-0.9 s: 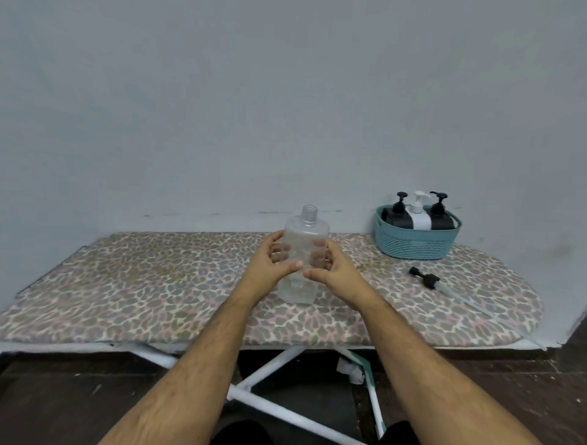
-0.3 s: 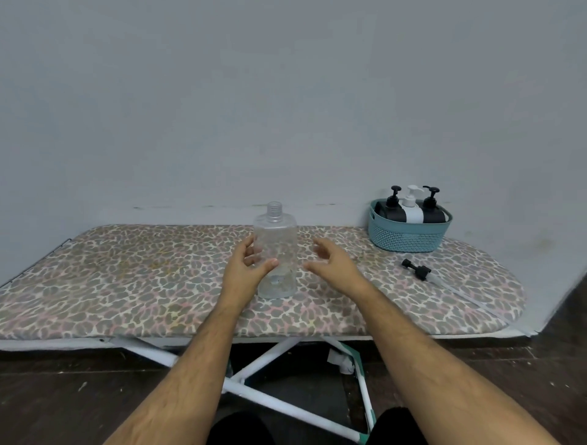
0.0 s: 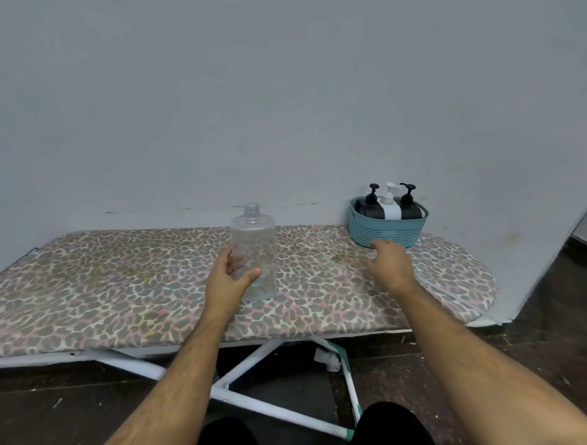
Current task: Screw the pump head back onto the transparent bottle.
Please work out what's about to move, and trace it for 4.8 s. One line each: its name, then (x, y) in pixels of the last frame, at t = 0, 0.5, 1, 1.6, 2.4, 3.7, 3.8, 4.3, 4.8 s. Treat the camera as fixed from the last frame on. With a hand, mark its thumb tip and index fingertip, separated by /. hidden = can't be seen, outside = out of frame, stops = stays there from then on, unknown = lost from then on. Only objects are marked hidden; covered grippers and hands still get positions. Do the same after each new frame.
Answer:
black pump head with tube: (400, 268) (400, 267) (360, 247) (271, 125) (250, 85) (247, 201) stops
left hand: (259, 270)/(232, 241) (263, 272)/(237, 245) (264, 272)/(235, 245) (265, 275)/(234, 245) (264, 276)/(235, 246) (255, 226)/(233, 202) (257, 225)/(240, 206) (255, 228)/(244, 212) (255, 228)/(244, 211)
right hand: (368, 258)/(372, 248) (407, 269)/(399, 267) (357, 251)/(357, 248) (271, 138)/(270, 124) (253, 100)/(255, 88) (249, 212)/(251, 197) (249, 203)/(250, 192) (239, 203)/(253, 191) (241, 205)/(253, 197)

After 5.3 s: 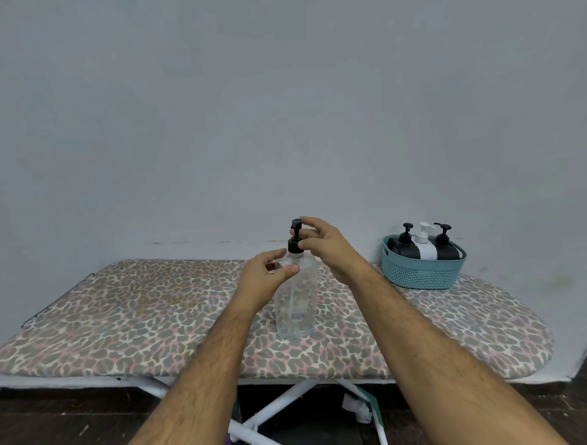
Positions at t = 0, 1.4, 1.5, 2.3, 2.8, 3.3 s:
left hand: (297, 265)/(285, 248) (298, 265)/(288, 249) (297, 266)/(285, 248) (297, 267)/(284, 248) (299, 265)/(284, 248) (289, 301)/(273, 281)
right hand: (295, 246)/(293, 222) (285, 251)/(302, 211) (292, 248)/(301, 214) (287, 249)/(287, 241) (289, 243)/(290, 236) (306, 276)/(308, 274)

